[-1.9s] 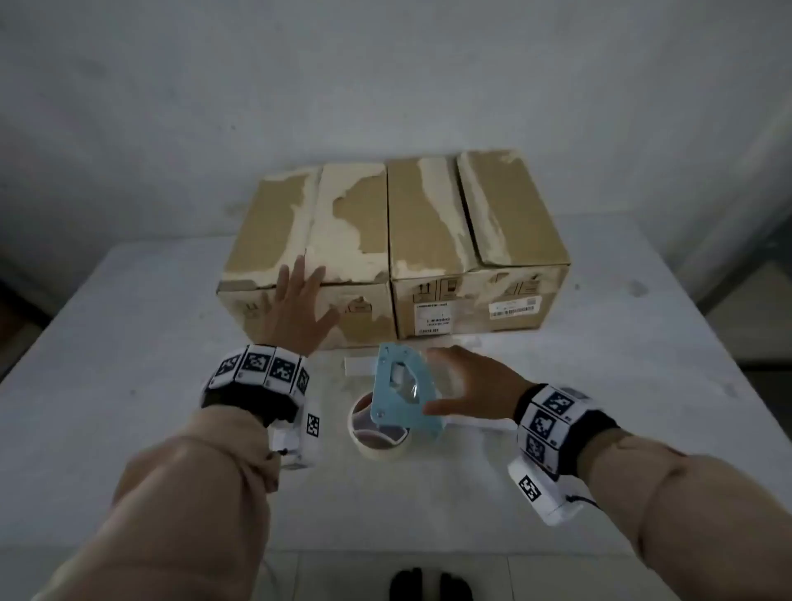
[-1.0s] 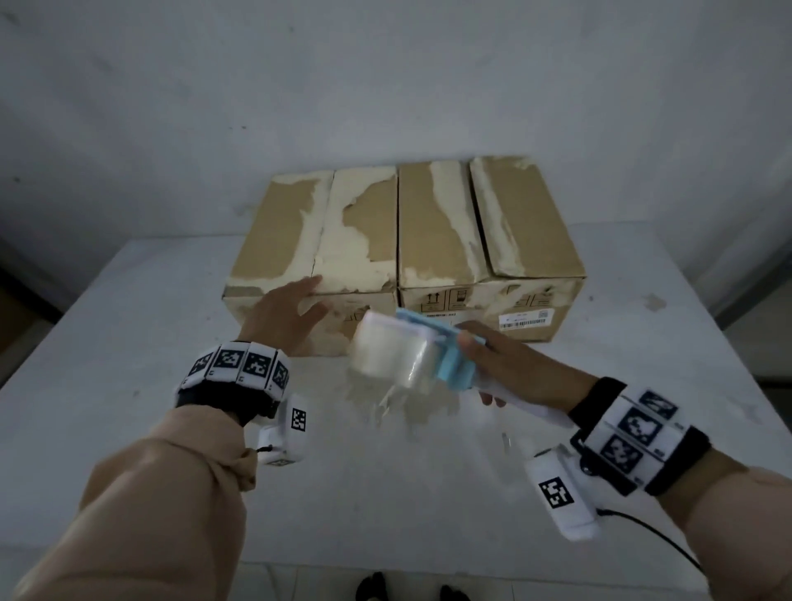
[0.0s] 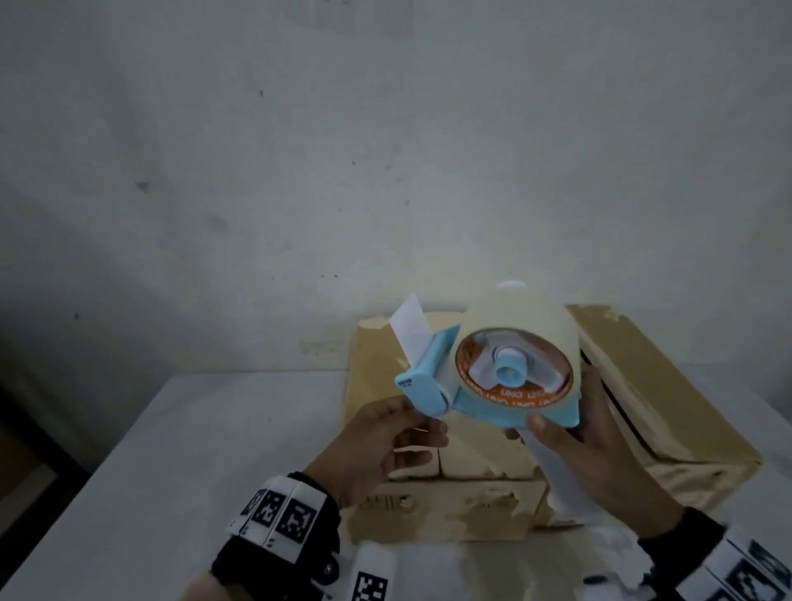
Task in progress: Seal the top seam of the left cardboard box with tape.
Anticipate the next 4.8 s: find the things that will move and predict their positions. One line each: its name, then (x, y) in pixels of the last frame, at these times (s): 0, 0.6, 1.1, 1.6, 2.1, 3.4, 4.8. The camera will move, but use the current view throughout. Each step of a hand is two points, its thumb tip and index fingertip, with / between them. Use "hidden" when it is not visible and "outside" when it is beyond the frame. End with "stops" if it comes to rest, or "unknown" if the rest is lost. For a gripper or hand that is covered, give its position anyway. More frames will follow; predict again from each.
blue tape dispenser with tape roll: (507, 369) (522, 378) (523, 384) (533, 400) (535, 403) (543, 349) (495, 332)
cardboard box with large torn patches: (439, 440) (439, 440) (439, 440) (439, 440) (439, 440) (410, 478) (446, 521)
left hand: (427, 408)/(441, 418) (411, 408)/(424, 421) (435, 419)/(444, 422) (415, 412)/(433, 429) (423, 414)/(436, 425) (351, 425)/(332, 393) (395, 363)/(407, 405)
right hand: (534, 417)/(541, 367) (534, 439)/(535, 379) (572, 430)/(573, 373) (577, 463)/(604, 377) (577, 476)/(601, 403) (572, 399)/(560, 372) (522, 385)/(522, 357)

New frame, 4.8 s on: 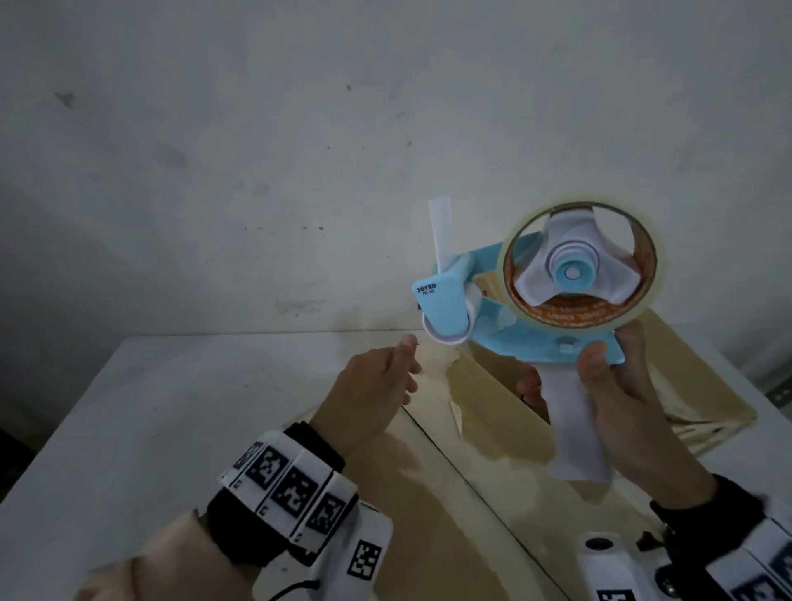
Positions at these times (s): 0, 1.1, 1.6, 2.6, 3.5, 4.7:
blue tape dispenser with tape roll: (554, 297) (461, 342) (447, 354) (418, 361) (419, 358) (381, 387)
left hand: (411, 329)/(424, 376) (388, 350)/(393, 351) (382, 347)/(375, 352) (358, 380)/(371, 379) (371, 395)/(388, 380) (315, 430)/(335, 466)
right hand: (598, 361)/(581, 326) (497, 414)/(531, 329) (456, 455)/(508, 377) (424, 429)/(456, 361) (429, 413)/(465, 348) (407, 439)/(443, 399)

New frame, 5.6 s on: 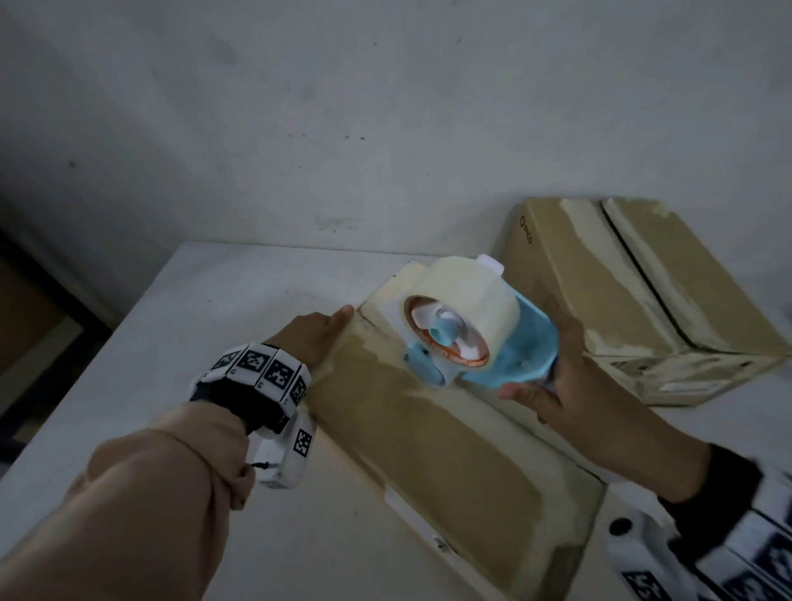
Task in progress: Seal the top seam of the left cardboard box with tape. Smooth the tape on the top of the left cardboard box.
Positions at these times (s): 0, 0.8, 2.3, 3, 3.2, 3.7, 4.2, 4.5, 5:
blue tape dispenser with tape roll: (470, 326) (464, 334) (660, 435) (675, 473) (689, 485) (663, 496) (639, 508) (663, 559) (611, 501)
left hand: (352, 305)/(338, 347) (382, 340)/(386, 317) (542, 517)/(504, 388) (534, 492)/(507, 377) (522, 462)/(518, 377) (550, 477)/(515, 378) (555, 482)/(514, 382) (527, 465)/(511, 375) (548, 428)/(510, 363)
right hand: (497, 389)/(513, 319) (493, 394)/(521, 291) (705, 516)/(711, 382) (746, 599)/(720, 452) (739, 594)/(779, 468) (723, 575)/(696, 470) (720, 568)/(699, 482) (703, 594)/(706, 509) (639, 558)/(670, 490)

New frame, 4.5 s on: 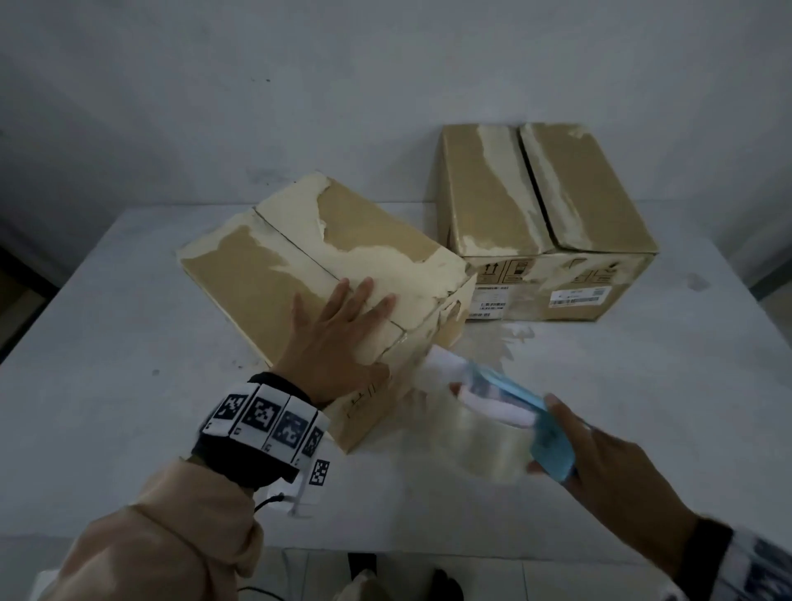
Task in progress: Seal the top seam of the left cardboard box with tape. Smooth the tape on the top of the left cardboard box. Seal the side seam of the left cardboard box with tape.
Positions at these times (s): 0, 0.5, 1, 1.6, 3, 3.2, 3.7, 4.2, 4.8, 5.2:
blue tape dispenser with tape roll: (493, 421) (497, 399) (498, 405) (479, 387) (479, 387) (479, 387) (479, 387) (479, 387) (491, 398) (501, 407)
cardboard box with large torn patches: (325, 291) (325, 291) (325, 291) (325, 291) (299, 242) (301, 227) (299, 203) (292, 193) (324, 222) (306, 254)
left hand: (400, 363)/(393, 288) (422, 330)/(394, 277) (419, 326)/(412, 280) (416, 355)/(402, 279) (298, 290)/(326, 266) (296, 298)/(311, 314) (284, 271)/(292, 275) (284, 256)/(300, 231) (306, 264)/(297, 229) (305, 268)/(296, 237)
right hand: (522, 445)/(531, 376) (515, 442)/(550, 385) (525, 467)/(538, 389) (461, 367)/(465, 316) (321, 315)/(345, 297) (300, 291)/(335, 292) (337, 271)/(337, 261) (326, 292)/(327, 262) (488, 409)/(529, 369) (519, 438)/(534, 392)

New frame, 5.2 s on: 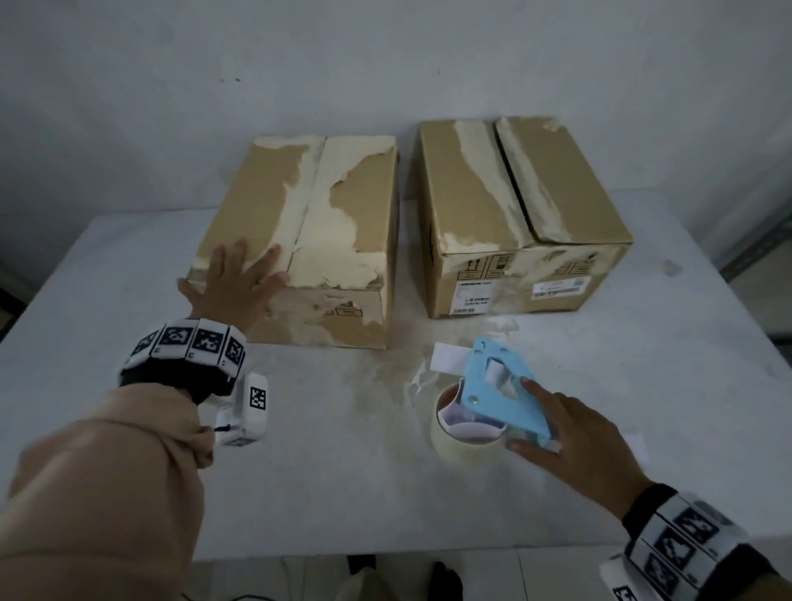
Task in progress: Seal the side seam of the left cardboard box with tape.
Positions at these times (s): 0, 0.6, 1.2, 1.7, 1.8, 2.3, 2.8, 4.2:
blue tape dispenser with tape roll: (489, 403) (417, 198) (241, 106) (265, 135) (273, 138) (244, 153) (179, 150) (128, 268)
left hand: (287, 273)/(276, 241) (290, 299)/(287, 269) (215, 194)/(249, 217) (262, 221)/(273, 223) (262, 223)/(272, 227) (246, 236)/(251, 234) (204, 252)/(205, 263) (199, 322)/(197, 345)
right hand: (508, 432)/(521, 384) (464, 261)/(500, 223) (335, 161)/(363, 150) (337, 190)/(368, 170) (344, 194)/(368, 181) (328, 209)/(361, 178) (328, 219)/(340, 136) (244, 333)/(284, 243)

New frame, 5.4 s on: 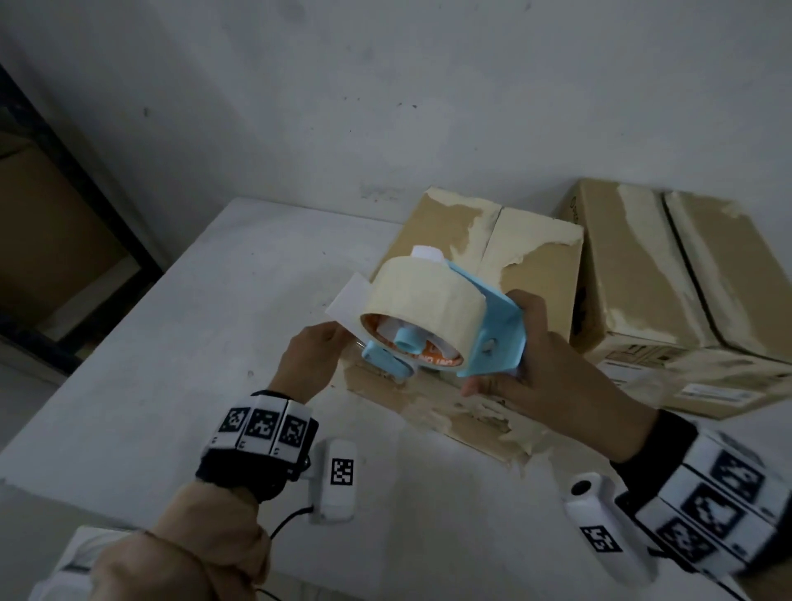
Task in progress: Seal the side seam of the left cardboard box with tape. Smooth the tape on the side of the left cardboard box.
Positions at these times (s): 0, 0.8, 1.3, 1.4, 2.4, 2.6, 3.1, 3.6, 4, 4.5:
blue tape dispenser with tape roll: (431, 320) (634, 403) (636, 397) (665, 408) (679, 424) (681, 499) (598, 458) (570, 462) stops
cardboard box with large torn patches: (470, 316) (470, 316) (470, 316) (470, 316) (470, 316) (470, 316) (470, 316) (470, 316) (470, 316) (459, 298)
left hand: (346, 325)/(347, 342) (412, 339)/(397, 302) (474, 359)/(423, 312) (477, 359)/(424, 311) (487, 359)/(427, 312) (480, 352)/(422, 309) (569, 395)/(505, 326) (561, 436)/(501, 329) (445, 314)/(412, 261) (435, 344)/(402, 300)
right hand: (459, 390)/(486, 300) (727, 511)/(724, 370) (730, 504)/(732, 373) (762, 515)/(765, 384) (741, 526)/(754, 428) (730, 576)/(737, 494) (632, 520)/(647, 458) (660, 502)/(627, 447) (514, 375)/(505, 348) (505, 341)/(486, 314)

